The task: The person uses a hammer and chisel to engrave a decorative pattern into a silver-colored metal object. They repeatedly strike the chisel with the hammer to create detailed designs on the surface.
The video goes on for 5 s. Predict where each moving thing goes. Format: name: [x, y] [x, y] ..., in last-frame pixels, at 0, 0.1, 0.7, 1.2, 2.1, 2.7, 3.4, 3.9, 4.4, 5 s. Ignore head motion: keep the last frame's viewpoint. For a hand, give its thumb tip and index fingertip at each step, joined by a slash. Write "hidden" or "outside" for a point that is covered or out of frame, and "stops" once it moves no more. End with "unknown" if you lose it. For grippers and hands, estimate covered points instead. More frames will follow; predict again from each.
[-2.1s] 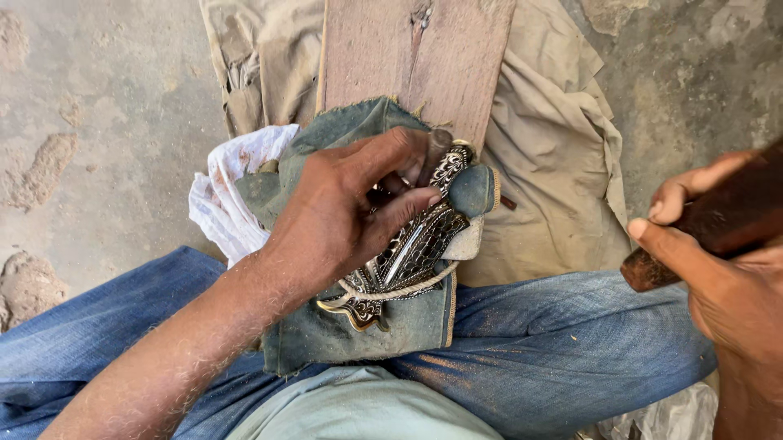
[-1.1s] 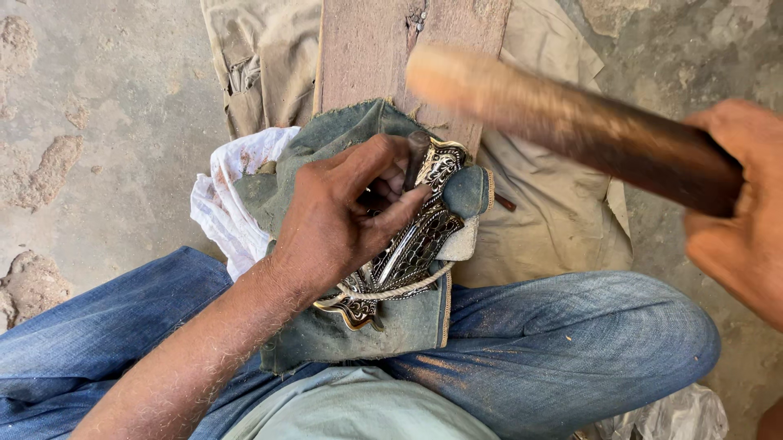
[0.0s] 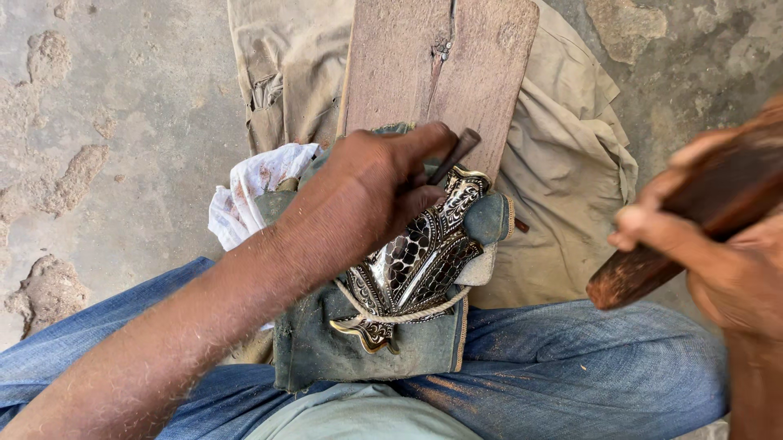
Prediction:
dark metal chisel: [450, 160] [453, 160] [452, 162] [444, 150] [446, 153] [447, 151] [422, 151] [427, 151] [429, 155] [433, 154]
wooden stick mallet: [722, 196] [703, 132] [587, 190] [620, 147] [606, 155] [716, 136] [734, 198] [636, 133] [606, 151] [620, 157]
left hand: [440, 196]/[448, 151] [443, 196]/[457, 145] [446, 200]/[460, 149] [436, 189]/[442, 140] [438, 189]/[447, 138] [438, 193]/[448, 137] [427, 193]/[416, 151] [426, 194]/[429, 134] [427, 195]/[431, 142] [429, 195]/[435, 139]
right hand: [630, 217]/[668, 171] [617, 221]/[646, 203] [603, 258]/[618, 230] [607, 240]/[617, 204] [596, 253]/[613, 227] [617, 192]/[638, 189] [645, 248]/[697, 169] [626, 227]/[645, 140] [617, 228]/[632, 143] [622, 221]/[640, 148]

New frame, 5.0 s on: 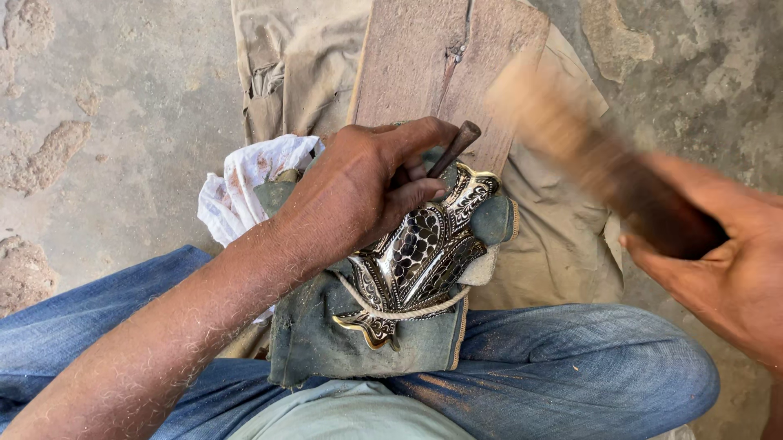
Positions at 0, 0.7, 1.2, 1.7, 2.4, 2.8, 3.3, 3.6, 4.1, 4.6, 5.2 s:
dark metal chisel: [450, 153] [449, 150] [438, 158] [429, 148] [439, 157] [444, 159] [446, 160] [448, 165] [456, 170] [461, 169] [454, 171]
wooden stick mallet: [618, 169] [701, 230] [739, 187] [681, 117] [565, 139] [654, 114] [750, 136] [697, 130] [708, 137] [692, 151] [668, 154]
left hand: [442, 193]/[453, 138] [441, 191]/[448, 140] [438, 196]/[432, 160] [427, 194]/[427, 140] [441, 193]/[445, 144] [439, 197]/[442, 145] [444, 200]/[450, 143] [440, 206]/[451, 146] [446, 212]/[463, 152] [443, 212]/[465, 154] [451, 207]/[475, 144]
right hand: [616, 228]/[636, 161] [670, 176]/[693, 168] [654, 213]/[698, 132] [636, 200]/[651, 153] [599, 203]/[588, 137] [604, 167]/[635, 121] [642, 212]/[654, 188] [646, 241]/[669, 224] [643, 237]/[664, 228] [647, 240]/[676, 205] [646, 264]/[663, 233]

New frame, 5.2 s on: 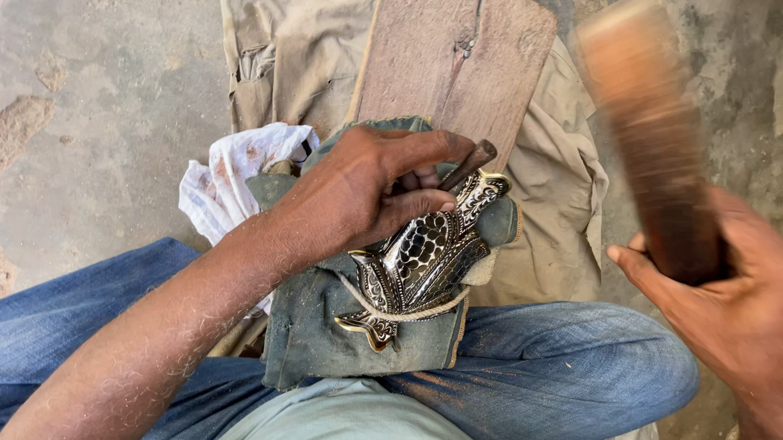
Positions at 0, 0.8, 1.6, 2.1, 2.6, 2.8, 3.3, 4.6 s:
dark metal chisel: [464, 169] [459, 161] [475, 167] [499, 185] [455, 342] [439, 399] [369, 324] [451, 235]
wooden stick mallet: [658, 159] [749, 209] [703, 227] [603, 212] [659, 155] [638, 148] [628, 161] [605, 235]
left hand: [458, 205]/[486, 143] [446, 205]/[461, 148] [458, 204]/[478, 151] [480, 216]/[513, 160] outside [428, 432]/[431, 407] [384, 352]/[371, 336] [443, 263]/[452, 223]
right hand: [633, 263]/[649, 234] [658, 221]/[676, 212] [604, 276]/[627, 227] [591, 287]/[610, 253] [601, 210]/[643, 192] [591, 208]/[639, 192] [587, 216]/[636, 194] [609, 304]/[627, 264]

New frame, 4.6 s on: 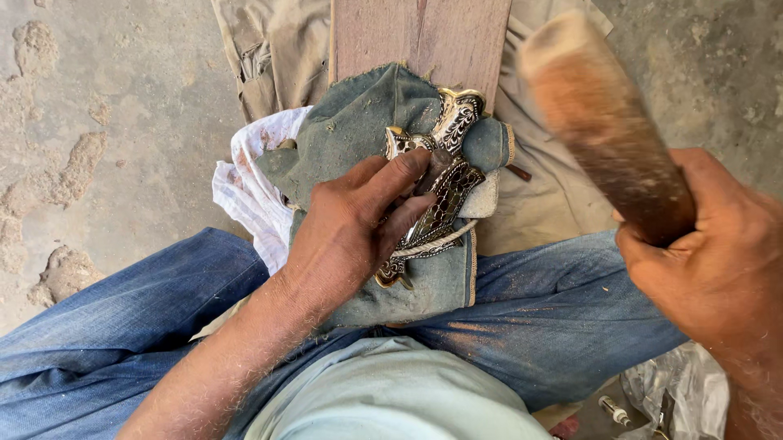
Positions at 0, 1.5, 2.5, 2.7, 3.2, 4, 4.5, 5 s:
dark metal chisel: [432, 172] [432, 172] [436, 170] [435, 165] [432, 169] [430, 177] [430, 186] [441, 185]
wooden stick mallet: [618, 147] [593, 142] [568, 150] [585, 142] [558, 160] [525, 139] [503, 158] [593, 151]
left hand: [429, 203]/[430, 159] [430, 209]/[428, 160] [432, 206]/[431, 155] [429, 205]/[429, 155] [427, 205]/[426, 159] [426, 210]/[428, 166] [426, 215]/[433, 168] [430, 218]/[441, 171]
right hand: [636, 224]/[647, 173] [631, 195]/[635, 152] [621, 202]/[623, 152] [631, 199]/[625, 145] [630, 211]/[618, 165] [588, 197]/[584, 155] [569, 200]/[579, 151] [591, 219]/[608, 187]

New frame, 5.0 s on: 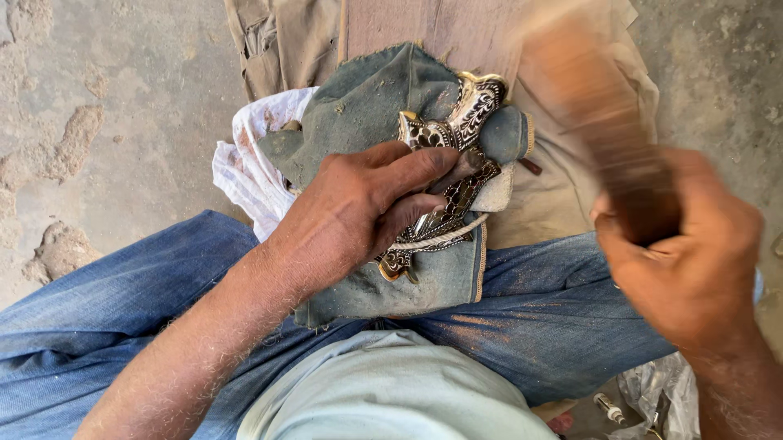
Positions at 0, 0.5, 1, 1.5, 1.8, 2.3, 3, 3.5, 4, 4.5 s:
dark metal chisel: [455, 172] [456, 175] [454, 173] [452, 174] [453, 173] [456, 179] [451, 162] [437, 137] [434, 166] [444, 178]
wooden stick mallet: [614, 141] [682, 142] [719, 149] [601, 181] [747, 134] [722, 153] [777, 184] outside [774, 200] [564, 161]
left hand: [442, 206]/[456, 157] [438, 208]/[458, 156] [437, 205]/[454, 156] [440, 204]/[459, 150] [446, 202]/[464, 147] [443, 208]/[467, 159] [446, 198]/[455, 151] [440, 187]/[438, 134] [433, 205]/[424, 171] [435, 211]/[445, 161]
right hand: [609, 212]/[629, 179] [611, 220]/[635, 180] [626, 234]/[640, 209] [631, 231]/[654, 196] [642, 219]/[669, 179] [643, 237]/[674, 199] [652, 230]/[685, 202] [707, 220]/[776, 165] [640, 274]/[718, 167] [589, 235]/[615, 135]

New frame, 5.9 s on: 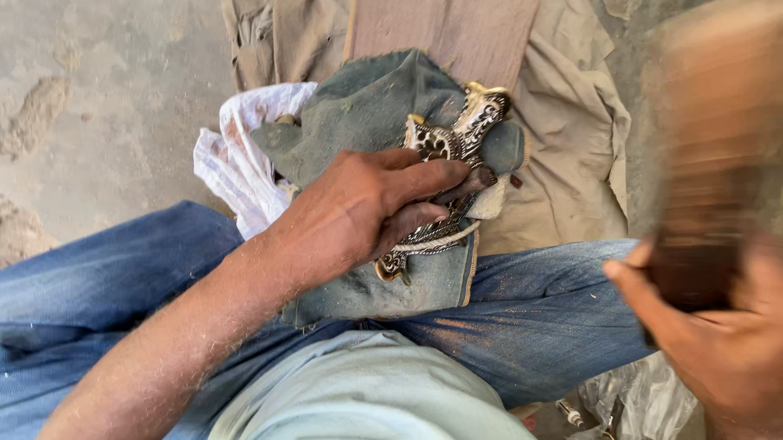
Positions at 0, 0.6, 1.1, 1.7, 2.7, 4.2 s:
dark metal chisel: [465, 186] [442, 182] [203, 178] [460, 57] [476, 62] [489, 80]
wooden stick mallet: [707, 183] [637, 217] [679, 288] [690, 194] [611, 107] [616, 129]
left hand: [446, 215]/[473, 164] [422, 206]/[425, 179] [198, 203]/[199, 178] [453, 104]/[468, 45] [476, 97]/[503, 23] [493, 116]/[543, 50]
right hand: [615, 263]/[639, 221] [609, 290]/[648, 253] [511, 255]/[555, 241] [543, 255]/[571, 227] [629, 144]/[634, 98] [621, 163]/[640, 126]

